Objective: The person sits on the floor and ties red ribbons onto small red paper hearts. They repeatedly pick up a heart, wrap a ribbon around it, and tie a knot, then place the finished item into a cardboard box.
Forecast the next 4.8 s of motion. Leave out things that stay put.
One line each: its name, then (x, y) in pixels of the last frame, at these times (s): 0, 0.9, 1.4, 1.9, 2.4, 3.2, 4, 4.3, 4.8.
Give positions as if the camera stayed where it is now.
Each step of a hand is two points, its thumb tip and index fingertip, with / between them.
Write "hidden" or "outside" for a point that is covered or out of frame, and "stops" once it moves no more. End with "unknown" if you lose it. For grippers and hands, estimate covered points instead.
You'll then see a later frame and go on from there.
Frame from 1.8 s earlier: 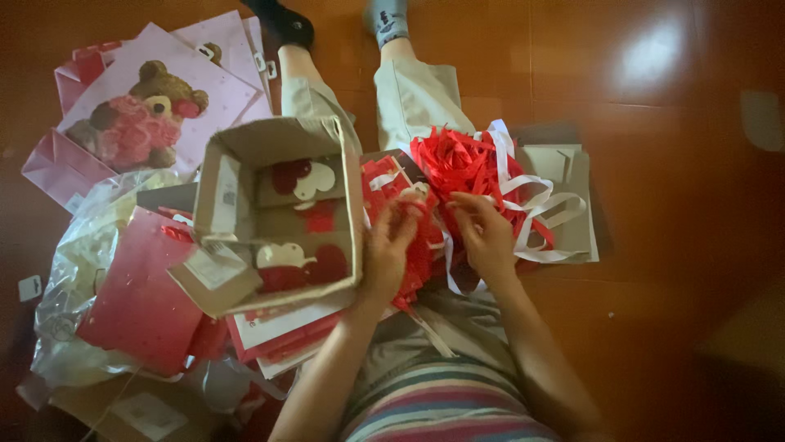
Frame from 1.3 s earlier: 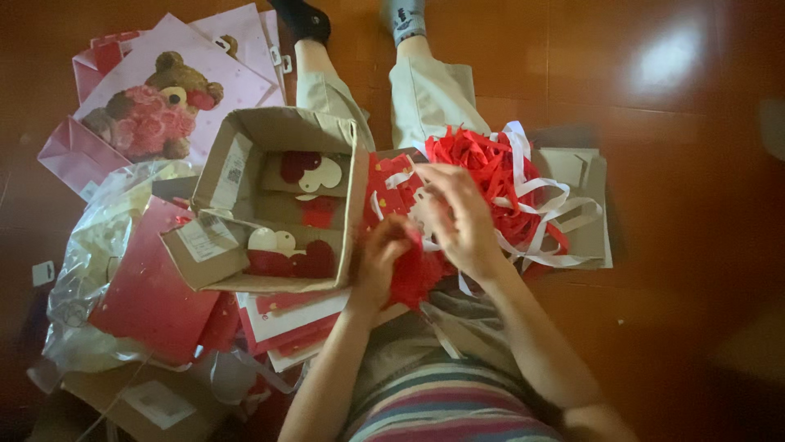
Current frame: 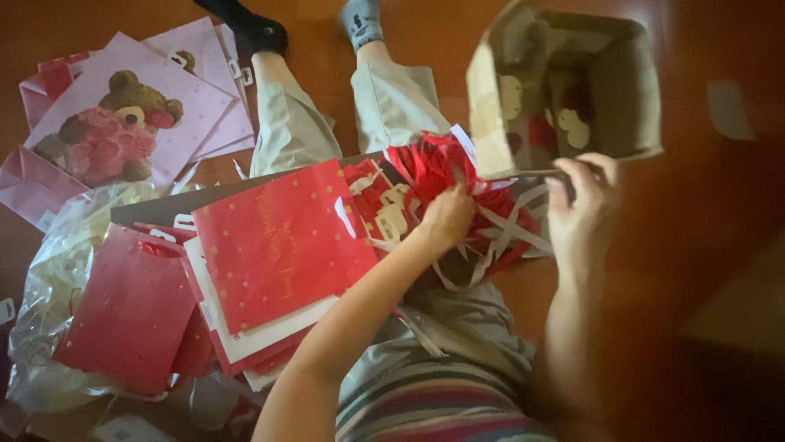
small open cardboard box: (567, 93) (660, 193) (547, 160) (530, 135) (499, 150) (506, 187) (498, 181) stops
bundle of red and white ribbons: (451, 190) (402, 212) (315, 220) stops
left hand: (467, 208)/(465, 209) (387, 216)/(394, 205) (297, 245)/(292, 230) (447, 242)/(444, 231) (439, 247)/(436, 240) (430, 259)/(434, 250) (357, 184)/(364, 181) (362, 192)/(364, 188) (349, 193)/(355, 175)
right hand: (552, 180)/(561, 164) (646, 220)/(652, 219) (559, 245)/(541, 234) (530, 245)/(515, 229) (505, 246)/(495, 234) (481, 191)/(479, 187) (404, 214)/(402, 208) (384, 214)/(393, 195) (396, 197)/(389, 188)

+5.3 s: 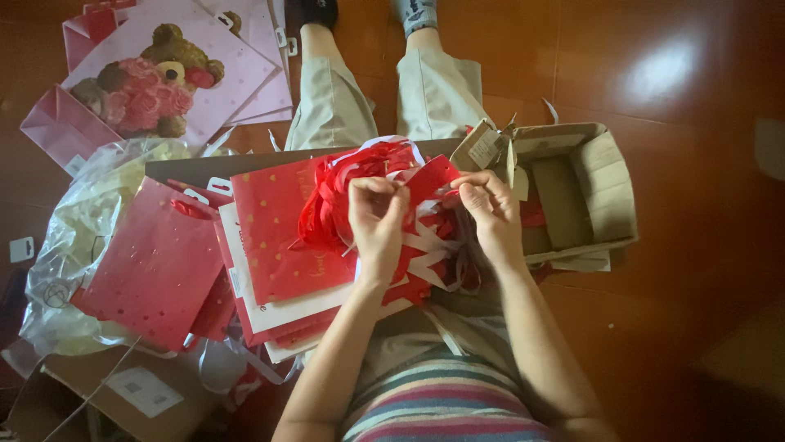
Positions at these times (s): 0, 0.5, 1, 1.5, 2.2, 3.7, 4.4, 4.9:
red rectangular gift tag: (427, 183) (438, 220) (438, 221) (434, 219) (435, 221) (431, 234) (436, 233) (459, 250)
red ribbon strip: (446, 192) (457, 194) (435, 193) (434, 191) (433, 187) (471, 176) (453, 201) (440, 200)
left hand: (405, 189)/(383, 187) (423, 218)/(433, 207) (426, 220)/(436, 204) (423, 216)/(432, 201) (428, 217)/(438, 201) (424, 233)/(436, 200) (426, 232)/(441, 208) (453, 228)/(458, 224)
right hand: (464, 189)/(456, 188) (487, 175)/(478, 168) (455, 205)/(449, 202) (456, 205)/(453, 203) (473, 190)/(469, 186) (534, 183)/(511, 162) (486, 197)/(483, 183) (469, 206)/(455, 190)

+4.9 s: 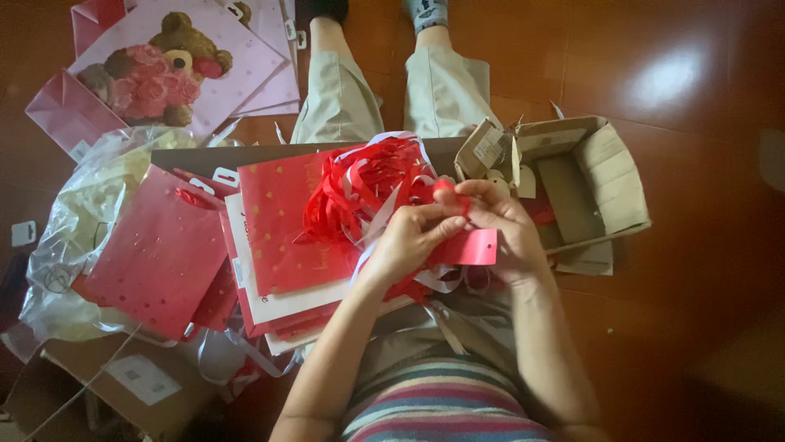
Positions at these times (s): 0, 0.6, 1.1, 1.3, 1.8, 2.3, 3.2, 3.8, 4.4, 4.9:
red rectangular gift tag: (464, 247) (460, 260) (455, 237) (454, 236) (452, 236) (447, 230) (443, 213) (471, 230) (479, 262) (488, 268)
red ribbon strip: (446, 196) (449, 209) (455, 200) (455, 201) (453, 204) (453, 205) (487, 206) (463, 203) (430, 193) (427, 196)
left hand: (459, 224)/(463, 220) (460, 238)/(461, 237) (448, 226)/(453, 220) (447, 225)/(452, 220) (444, 222)/(447, 218) (440, 220)/(443, 215) (427, 204)/(436, 203) (458, 223)/(459, 207) (466, 237)/(483, 208) (478, 242)/(490, 219)
right hand: (475, 203)/(462, 187) (465, 233)/(461, 232) (481, 222)/(482, 218) (479, 219)/(481, 215) (475, 221)/(478, 212) (467, 222)/(473, 209) (528, 208)/(524, 194) (495, 209)/(500, 205) (496, 206)/(501, 215) (502, 211)/(510, 226)

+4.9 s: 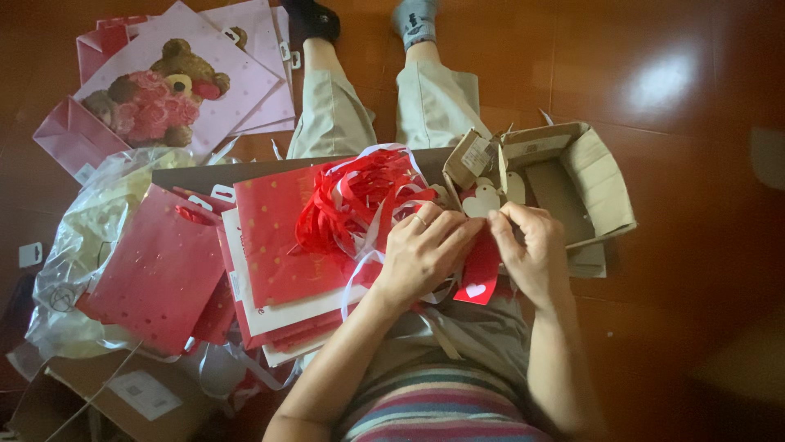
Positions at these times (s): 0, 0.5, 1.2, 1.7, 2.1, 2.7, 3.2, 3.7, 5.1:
red rectangular gift tag: (480, 268) (467, 259) (460, 259) (493, 257) (464, 261) (500, 267) (478, 219) (397, 205) hidden
red ribbon strip: (418, 199) (423, 201) (426, 200) (468, 221) (475, 223) (464, 226) (500, 173) (439, 202) hidden
left hand: (469, 242)/(479, 219) (459, 223)/(459, 213) (463, 227)/(457, 225) (456, 220)/(459, 240) (471, 228)/(465, 215) (425, 225)/(448, 249) (422, 193)/(458, 194) (390, 220)/(389, 194) (415, 191)/(424, 174)
right hand: (492, 211)/(501, 226) (491, 214)/(480, 210) (472, 222)/(480, 210) (490, 224)/(477, 229) (493, 225)/(486, 227) (530, 223)/(520, 224) (528, 207)/(519, 205) (501, 210)/(491, 208) (497, 211)/(501, 205)

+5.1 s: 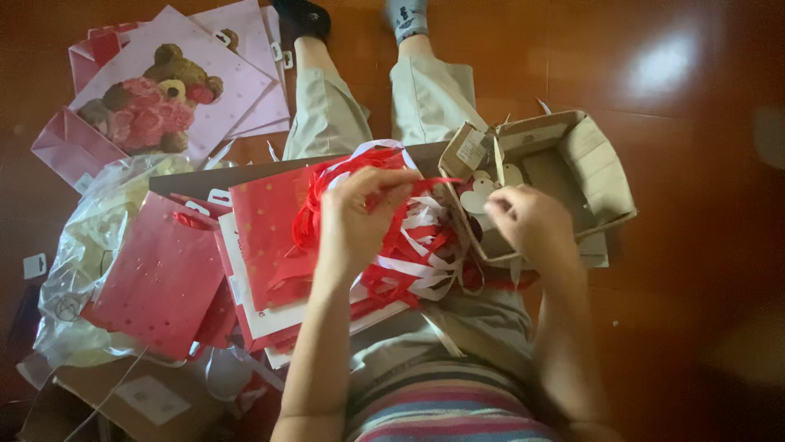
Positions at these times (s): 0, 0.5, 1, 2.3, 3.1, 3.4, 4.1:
red paper heart: hidden (480, 202) (478, 211) (475, 222) (494, 246) (498, 248) (496, 235)
red ribbon strip: (429, 183) (436, 195) (444, 194) (435, 212) (457, 234) (486, 210) (453, 234)
left hand: (403, 190)/(412, 173) (422, 200)/(433, 180) (430, 201)/(432, 186) (454, 212)/(456, 186) (466, 243)/(472, 223) (468, 240)/(479, 227) (453, 227)/(467, 208)
right hand: (490, 207)/(493, 201) (504, 189)/(503, 194) (499, 200)/(507, 201) (494, 208)/(488, 211) (478, 220)/(474, 222) (501, 197)/(496, 197) (541, 217)/(511, 192)

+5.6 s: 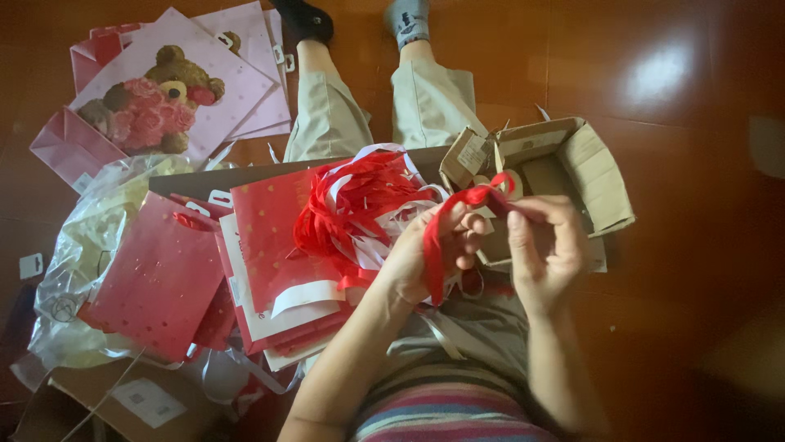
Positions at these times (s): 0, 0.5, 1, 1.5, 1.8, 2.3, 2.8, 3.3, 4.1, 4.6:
red paper heart: (503, 206) (525, 216) (516, 248) (508, 253) (510, 261) (447, 260) hidden hidden hidden hidden
red ribbon strip: (446, 215) (493, 205) (472, 244) (466, 247) (461, 253) (388, 260) hidden hidden hidden hidden
left hand: (457, 204)/(477, 201) (477, 217)/(472, 201) (473, 224)/(480, 223) (470, 229)/(476, 234) (473, 232)/(478, 234) (353, 204)/(349, 190) (377, 213)/(373, 202) (376, 219)/(377, 212) (382, 223)/(382, 216) (438, 212)/(437, 200)
right hand: (515, 211)/(522, 210) (528, 211)/(534, 206) (528, 249)/(506, 224) (496, 238)/(500, 237) (552, 224)/(515, 213) (464, 255)/(454, 245) (449, 235)/(441, 217) (489, 235)/(484, 219) (494, 199)/(492, 188) (500, 204)/(516, 180)

